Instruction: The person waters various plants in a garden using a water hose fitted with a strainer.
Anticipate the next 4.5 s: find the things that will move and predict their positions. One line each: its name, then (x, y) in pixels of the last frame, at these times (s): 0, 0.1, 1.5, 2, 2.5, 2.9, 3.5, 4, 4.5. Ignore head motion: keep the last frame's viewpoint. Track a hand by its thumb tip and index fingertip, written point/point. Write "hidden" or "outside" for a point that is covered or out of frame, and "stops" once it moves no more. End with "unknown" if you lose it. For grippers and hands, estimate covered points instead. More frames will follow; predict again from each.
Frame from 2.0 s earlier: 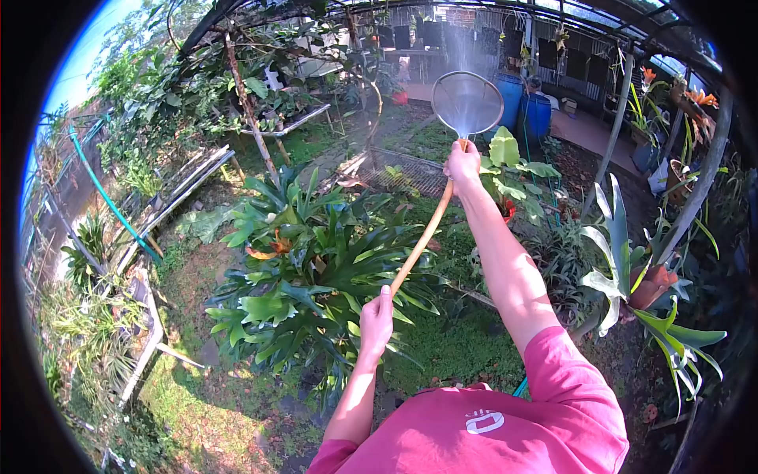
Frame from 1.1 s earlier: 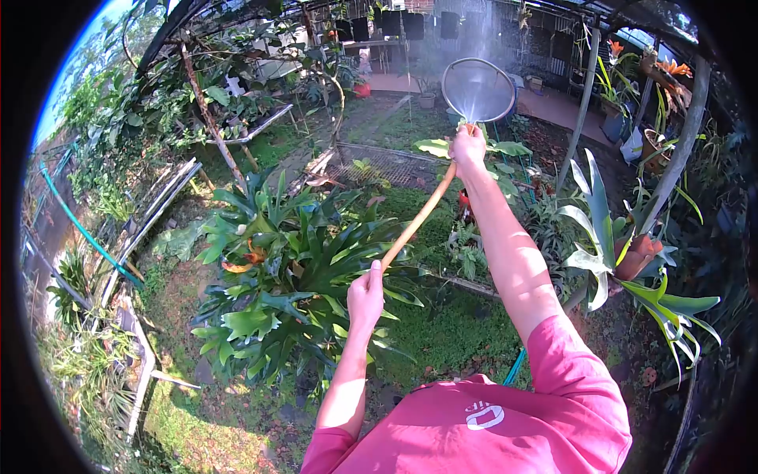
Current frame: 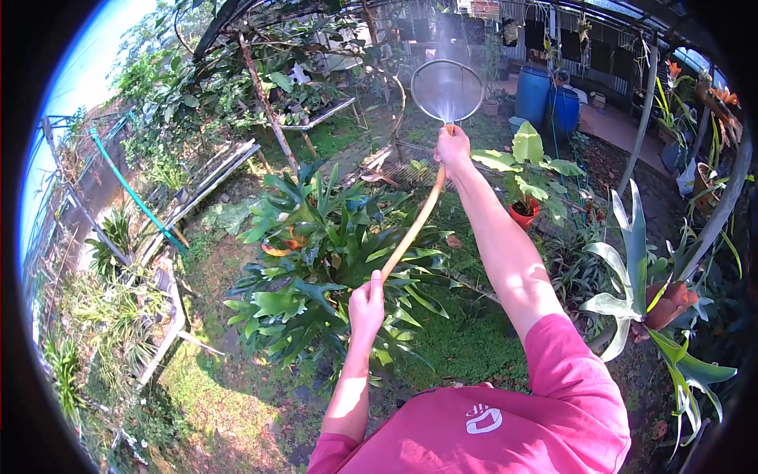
round metal mesh strainer: (448, 91) (461, 87) (486, 71) (540, 93) (558, 98) (568, 102) (564, 113) (482, 81) (443, 74)
orange water hose: (416, 229) (424, 225) (470, 179) (481, 194) (491, 199) (498, 204) (496, 214) (454, 205) (432, 212)
left hand: (377, 273)/(380, 300) (386, 269)/(388, 297) (425, 208)/(432, 235) (439, 225)/(441, 251) (446, 231)/(447, 257) (451, 235)/(451, 262) (449, 242)/(450, 269) (411, 245)/(417, 272) (394, 260)/(403, 287)
right hand: (443, 128)/(441, 129) (453, 126)/(452, 126) (488, 103)/(488, 103) (524, 123)/(524, 123) (540, 128)/(539, 128) (549, 133)/(549, 133) (548, 142)/(546, 142) (479, 116)/(477, 118) (443, 113)/(441, 114)

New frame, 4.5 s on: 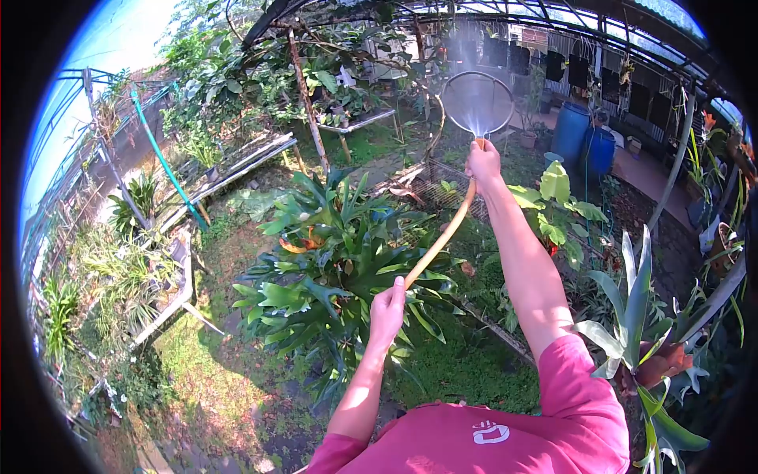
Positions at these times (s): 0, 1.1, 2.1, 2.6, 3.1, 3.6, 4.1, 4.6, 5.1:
round metal mesh strainer: (477, 103) (405, 99) (548, 139) (466, 114) (462, 156) (473, 227) (475, 260) (454, 277) (482, 313)
orange water hose: (444, 238) (391, 261) (457, 249) (431, 255) (421, 285) (403, 333) (407, 365) (392, 386) (431, 406)
left hand: (399, 279)/(403, 305) (348, 310)/(354, 335) (405, 288)/(405, 314) (382, 296)/(382, 321) (370, 319)/(370, 341) (352, 355)/(351, 371) (354, 369)/(351, 382) (340, 387)/(337, 401) (379, 409)/(368, 422)
right hand: (472, 142)/(470, 142) (409, 148)/(408, 147) (520, 170)/(520, 170) (463, 155)/(462, 156) (457, 195)/(456, 196) (458, 261)/(458, 259) (463, 297)/(463, 299) (444, 317)/(444, 317) (475, 344)/(476, 345)

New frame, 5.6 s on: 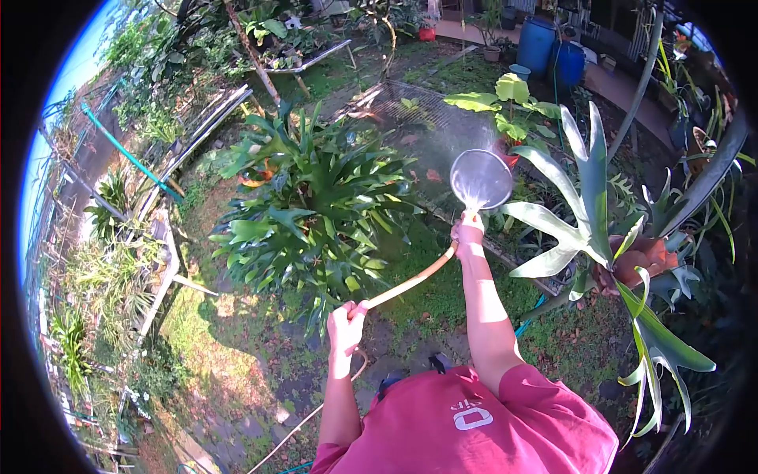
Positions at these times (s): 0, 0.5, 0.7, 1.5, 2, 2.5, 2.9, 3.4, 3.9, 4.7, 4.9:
round metal mesh strainer: (481, 179) (484, 142) (489, 119) (531, 61) (528, 99) (529, 149) (535, 192) (528, 200) (537, 199) (558, 324) (577, 351)
orange water hose: (412, 282) (387, 252) (381, 242) (407, 201) (405, 247) (445, 306) (476, 339) (477, 353) (517, 343) (580, 408) (599, 417)
left hand: (365, 304)/(356, 319) (338, 277)/(325, 289) (329, 264)/(318, 277) (353, 231)/(341, 250) (353, 272)/(342, 287) (385, 322)/(372, 332) (424, 365)/(412, 379) (432, 385)/(417, 399) (490, 382)/(479, 398) (571, 444)/(572, 452) (592, 452)/(594, 457)
right hand: (465, 210)/(464, 212) (464, 176)/(462, 178) (465, 161)/(465, 163) (504, 107)/(507, 104) (496, 152)/(501, 149) (513, 211)/(511, 209) (528, 238)/(524, 235) (522, 254)/(518, 251) (544, 240)/(543, 240) (565, 344)/(564, 346) (582, 366)/(582, 368)

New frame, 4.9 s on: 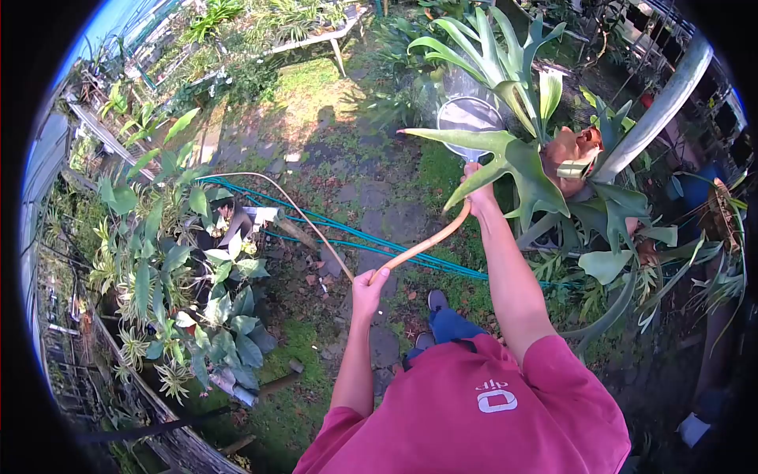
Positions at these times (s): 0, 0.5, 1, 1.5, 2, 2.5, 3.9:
round metal mesh strainer: (470, 126) (493, 171) (570, 249) (614, 307) (628, 336) (672, 329) (674, 368)
orange water hose: (430, 243) (470, 305) (550, 361) (558, 395) (576, 413) (630, 411) (620, 432)
left hand: (385, 269)/(379, 288) (432, 341)/(423, 359) (534, 393)/(521, 407) (541, 421)/(524, 431) (564, 441)/(541, 449) (624, 434)/(611, 442) (607, 459)/(587, 465)
right hand: (467, 164)/(465, 168) (492, 213)/(490, 215) (566, 280)/(566, 280) (597, 330)/(596, 330) (612, 357)/(611, 357) (657, 350)/(658, 349) (657, 380)/(657, 380)

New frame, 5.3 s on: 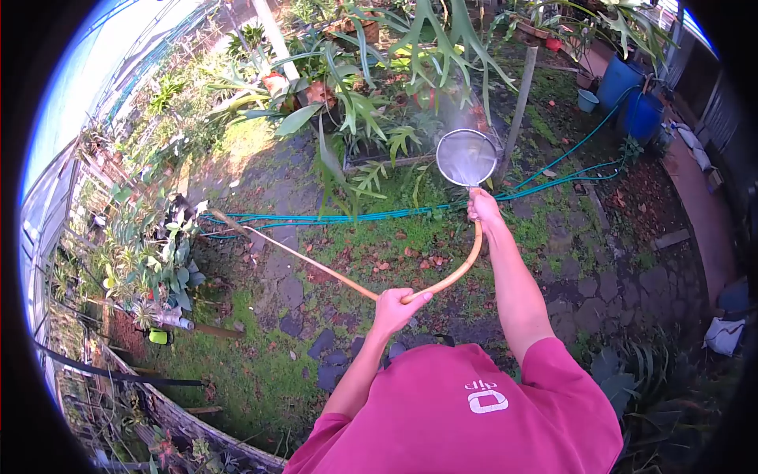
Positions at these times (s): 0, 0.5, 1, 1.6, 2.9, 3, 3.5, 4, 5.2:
round metal mesh strainer: (467, 158) (509, 164) (582, 125) (595, 34) (547, 10) (556, 21) (544, 20) (575, 27) (642, 79)
orange water hose: (455, 276) (508, 274) (536, 252) (538, 193) (484, 156) (483, 155) (480, 152) (507, 155) (561, 185)
left hand: (427, 296)/(405, 311) (487, 292)/(460, 308) (494, 269)/(471, 286) (485, 230)/(452, 258) (427, 203)/(400, 242) (425, 205)/(399, 245) (423, 204)/(396, 243) (451, 201)/(419, 240) (506, 217)/(468, 246)
right hand: (472, 192)/(470, 192) (512, 198)/(512, 197) (573, 168)/(570, 170) (586, 82)/(582, 82) (535, 52)/(532, 51) (537, 57)/(534, 56) (525, 61)/(526, 58) (558, 62)/(554, 62) (619, 110)/(615, 110)

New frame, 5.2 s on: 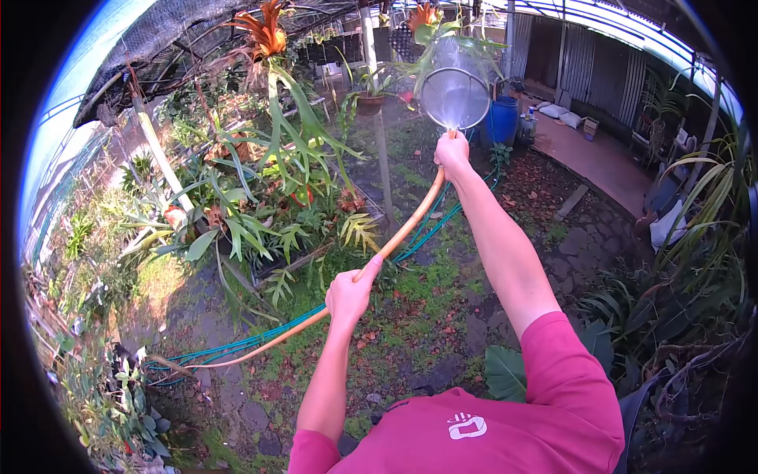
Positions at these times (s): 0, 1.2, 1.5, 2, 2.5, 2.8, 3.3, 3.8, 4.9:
round metal mesh strainer: (455, 98) (431, 86) (405, 72) (359, 96) (354, 106) (341, 105) (341, 99) (364, 87) (380, 122)
orange water hose: (416, 217) (405, 218) (383, 217) (364, 243) (343, 236) (324, 234) (314, 231) (329, 225) (363, 259)
left hand: (379, 260)/(364, 295) (371, 268)/(355, 304) (354, 270)/(341, 308) (334, 293)/(325, 329) (316, 289)/(313, 326) (299, 290)/(299, 327) (287, 285)/(287, 322) (299, 279)/(297, 315) (336, 304)/(330, 332)
right hand: (445, 135)/(442, 136) (426, 125)/(424, 128) (399, 114)/(397, 116) (367, 138)/(365, 140) (353, 141)/(351, 145) (337, 141)/(335, 144) (337, 136)/(334, 140) (355, 127)/(354, 128) (377, 165)/(376, 165)

